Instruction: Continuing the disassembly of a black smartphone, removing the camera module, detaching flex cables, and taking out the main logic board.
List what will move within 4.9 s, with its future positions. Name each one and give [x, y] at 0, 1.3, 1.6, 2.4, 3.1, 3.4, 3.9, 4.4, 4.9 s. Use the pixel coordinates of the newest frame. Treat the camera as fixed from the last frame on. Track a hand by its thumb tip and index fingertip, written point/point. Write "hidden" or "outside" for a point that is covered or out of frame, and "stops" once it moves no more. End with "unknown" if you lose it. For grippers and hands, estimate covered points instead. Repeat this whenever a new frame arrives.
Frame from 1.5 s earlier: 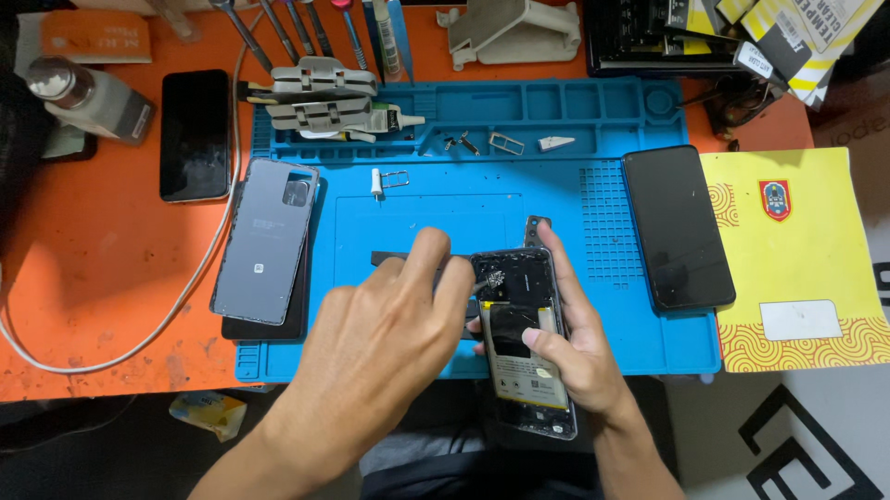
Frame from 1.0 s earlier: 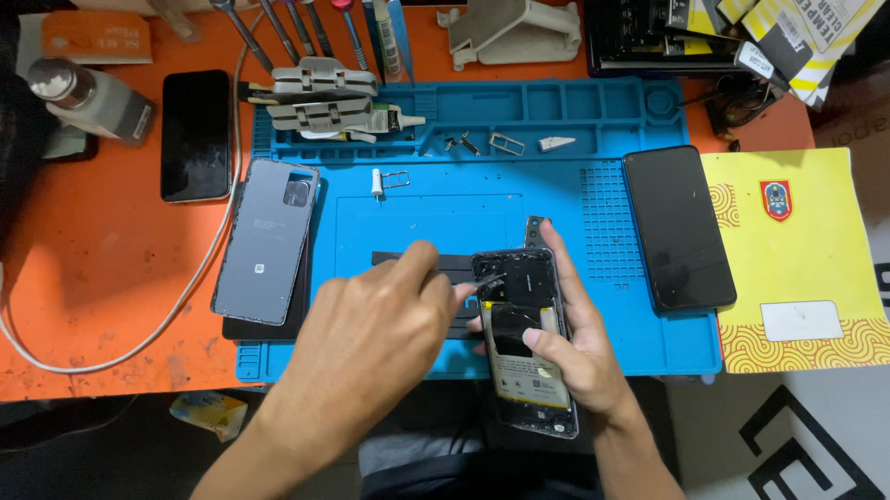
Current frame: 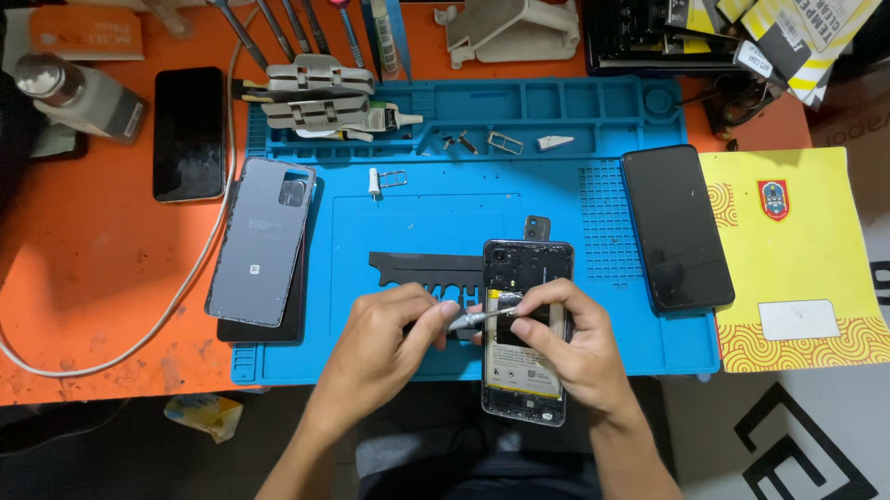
silver precision screwdriver: [463, 322] [454, 288] [473, 275] [471, 279] [469, 283] [450, 296] [450, 325] [449, 308] [352, 264]
left hand: [453, 307]/[444, 348] [439, 298]/[428, 298] [426, 298]/[434, 307] [399, 301]/[429, 305] [399, 296]/[420, 316] [443, 303]/[394, 315] [447, 325]/[443, 332] [443, 318]/[432, 315] [441, 328]/[441, 330]
right hand: [518, 323]/[523, 313] [515, 326]/[541, 229] [514, 329]/[533, 235] [515, 326]/[537, 230] [516, 324]/[537, 230] [520, 317]/[562, 218] [525, 307]/[527, 307] [520, 319]/[528, 249] [534, 312]/[576, 218]

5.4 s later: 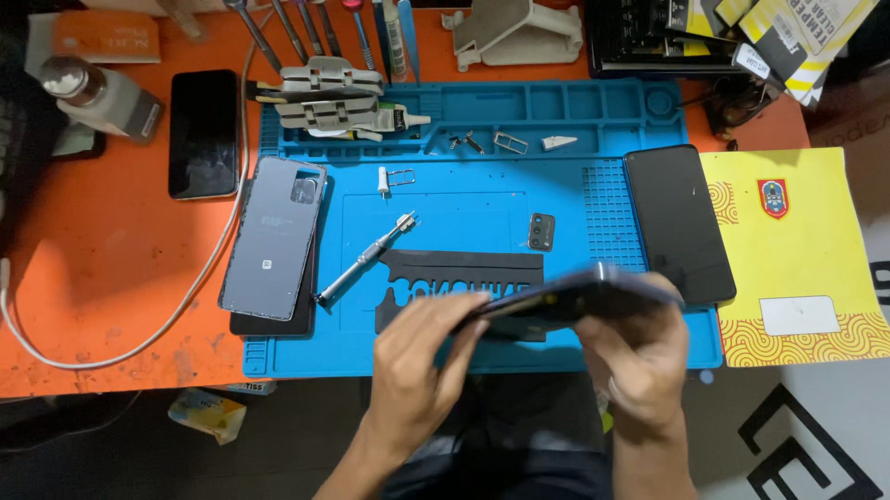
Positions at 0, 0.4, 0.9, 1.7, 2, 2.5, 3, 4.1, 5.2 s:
black smartphone body: [563, 300] [503, 309] [474, 270] [461, 263] [464, 263] [469, 263] [476, 274] [483, 280] [492, 280]
left hand: [485, 323]/[487, 296] [477, 321]/[470, 252] [465, 309]/[453, 249] [460, 303]/[436, 243] [463, 304]/[438, 244] [457, 289]/[440, 228] [470, 290]/[455, 224] [483, 298]/[465, 231] [485, 298]/[467, 236]
right hand: [588, 322]/[619, 283] [528, 366]/[509, 342] [539, 330]/[530, 319] [537, 331]/[532, 297] [538, 326]/[563, 315] [518, 334]/[539, 291] [539, 288]/[549, 233] [531, 287]/[541, 244] [533, 284]/[576, 278]

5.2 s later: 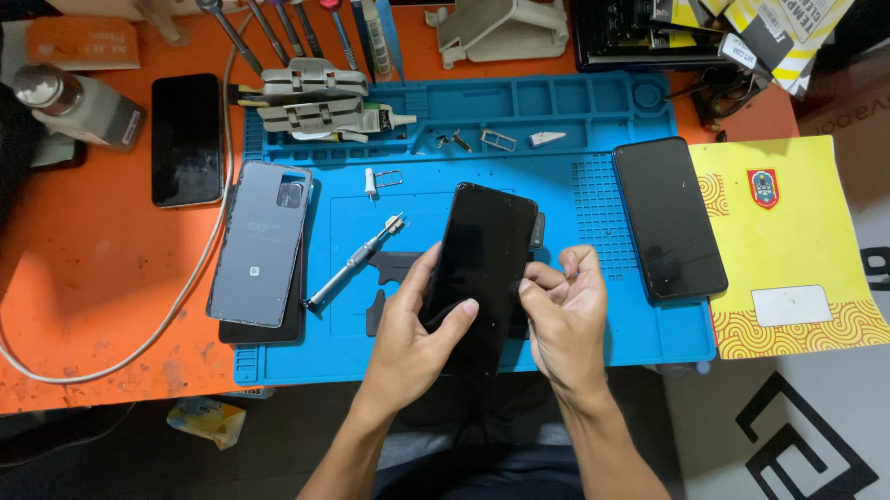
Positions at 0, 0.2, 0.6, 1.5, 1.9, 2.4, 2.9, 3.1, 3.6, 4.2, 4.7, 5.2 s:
black smartphone body: [480, 281] [481, 280] [479, 281] [472, 301] [468, 304] [479, 286] [463, 272] [457, 272] [458, 294] [461, 295] [460, 300] [471, 312]
left hand: [472, 299]/[454, 237] [475, 300]/[458, 236] [472, 298]/[457, 234] [463, 324]/[460, 247] [456, 322]/[460, 240] [385, 259]/[390, 212] [437, 264]/[373, 208] [436, 256]/[370, 199] [439, 273]/[394, 202] [444, 276]/[401, 201] [455, 274]/[409, 190] [489, 293]/[460, 190]
right hand: [522, 283]/[564, 275] [522, 283]/[564, 275] [521, 284]/[564, 274] [537, 277]/[571, 250] [543, 280]/[561, 233] [576, 276]/[575, 229] [559, 318]/[552, 301] [546, 321]/[540, 308] [508, 307]/[531, 285] [511, 302]/[553, 289] [506, 291]/[514, 258] [536, 259]/[532, 217]

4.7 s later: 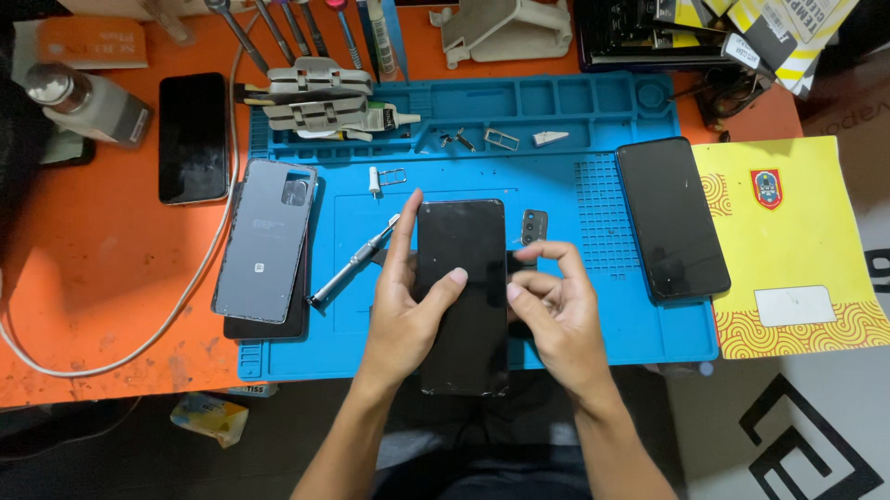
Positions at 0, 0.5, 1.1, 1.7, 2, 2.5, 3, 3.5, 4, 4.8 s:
black smartphone body: [463, 297] [474, 309] [465, 313] [475, 292] [477, 290] [465, 280] [460, 273] [453, 273] [423, 256] [424, 283]
left hand: [458, 271]/[414, 188] [492, 290]/[464, 188] [500, 310]/[505, 196] [508, 329]/[479, 217] [509, 319]/[480, 221] [495, 296]/[499, 229] [484, 289]/[481, 235] [472, 272]/[478, 225] [423, 224]/[469, 228] [418, 253]/[464, 258]
right hand: [509, 289]/[517, 256] [539, 257]/[535, 216] [557, 266]/[550, 245] [568, 261]/[564, 248] [568, 260]/[563, 247] [565, 257]/[561, 248] [567, 258]/[559, 242] [566, 258]/[559, 227] [564, 256]/[550, 231] [563, 255]/[548, 232]

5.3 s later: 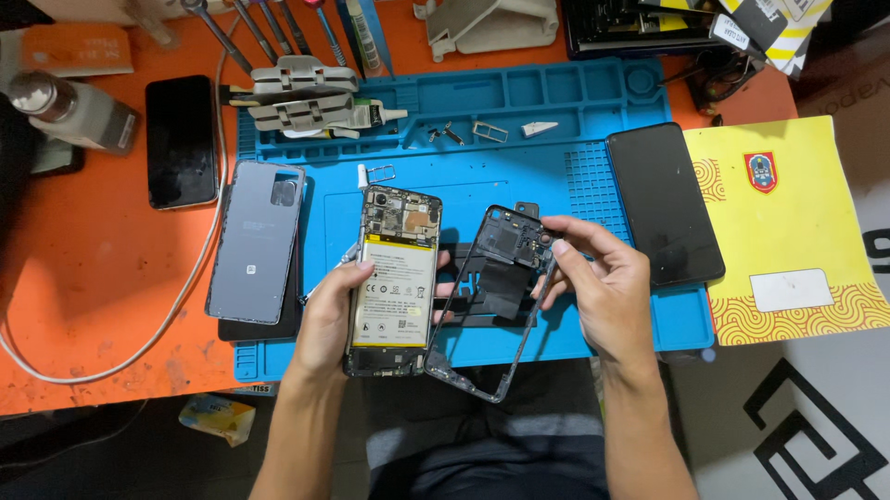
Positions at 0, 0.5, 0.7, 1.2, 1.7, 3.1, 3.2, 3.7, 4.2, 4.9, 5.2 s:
black smartphone body: [394, 282] [374, 284] [356, 285] [298, 292] [426, 271] stops
black phone midframe: [492, 300] [496, 295] [500, 294] [512, 295] [513, 298] [541, 305] [541, 305] [542, 304] stops
left hand: [371, 257]/[428, 246] [344, 266]/[407, 245] [325, 267]/[388, 242] [270, 279]/[333, 254] [423, 254]/[409, 216] [486, 297]/[491, 288] [493, 295]/[500, 286] [507, 290]/[501, 289] [514, 300]/[507, 303] [495, 301]/[506, 293] [495, 301]/[509, 289]
right hand: [557, 244]/[547, 221] [565, 244]/[558, 219] [572, 243]/[567, 219] [584, 245]/[581, 219] [584, 247]/[581, 218] [615, 252]/[610, 227] [615, 252]/[612, 227] [615, 251]/[613, 225] stops

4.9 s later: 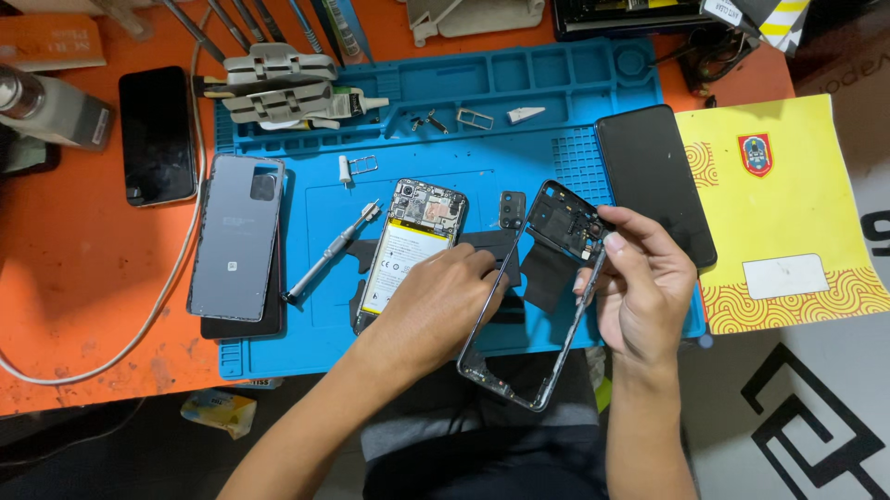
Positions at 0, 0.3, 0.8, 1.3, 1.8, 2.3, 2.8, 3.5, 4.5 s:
left hand: [482, 295]/[492, 286] [482, 295]/[496, 282] [481, 287]/[498, 278] [499, 294]/[497, 290] [503, 290]/[494, 287] [497, 290]/[493, 284] [486, 285]/[488, 275] [379, 153]/[379, 155] [410, 206]/[428, 199]

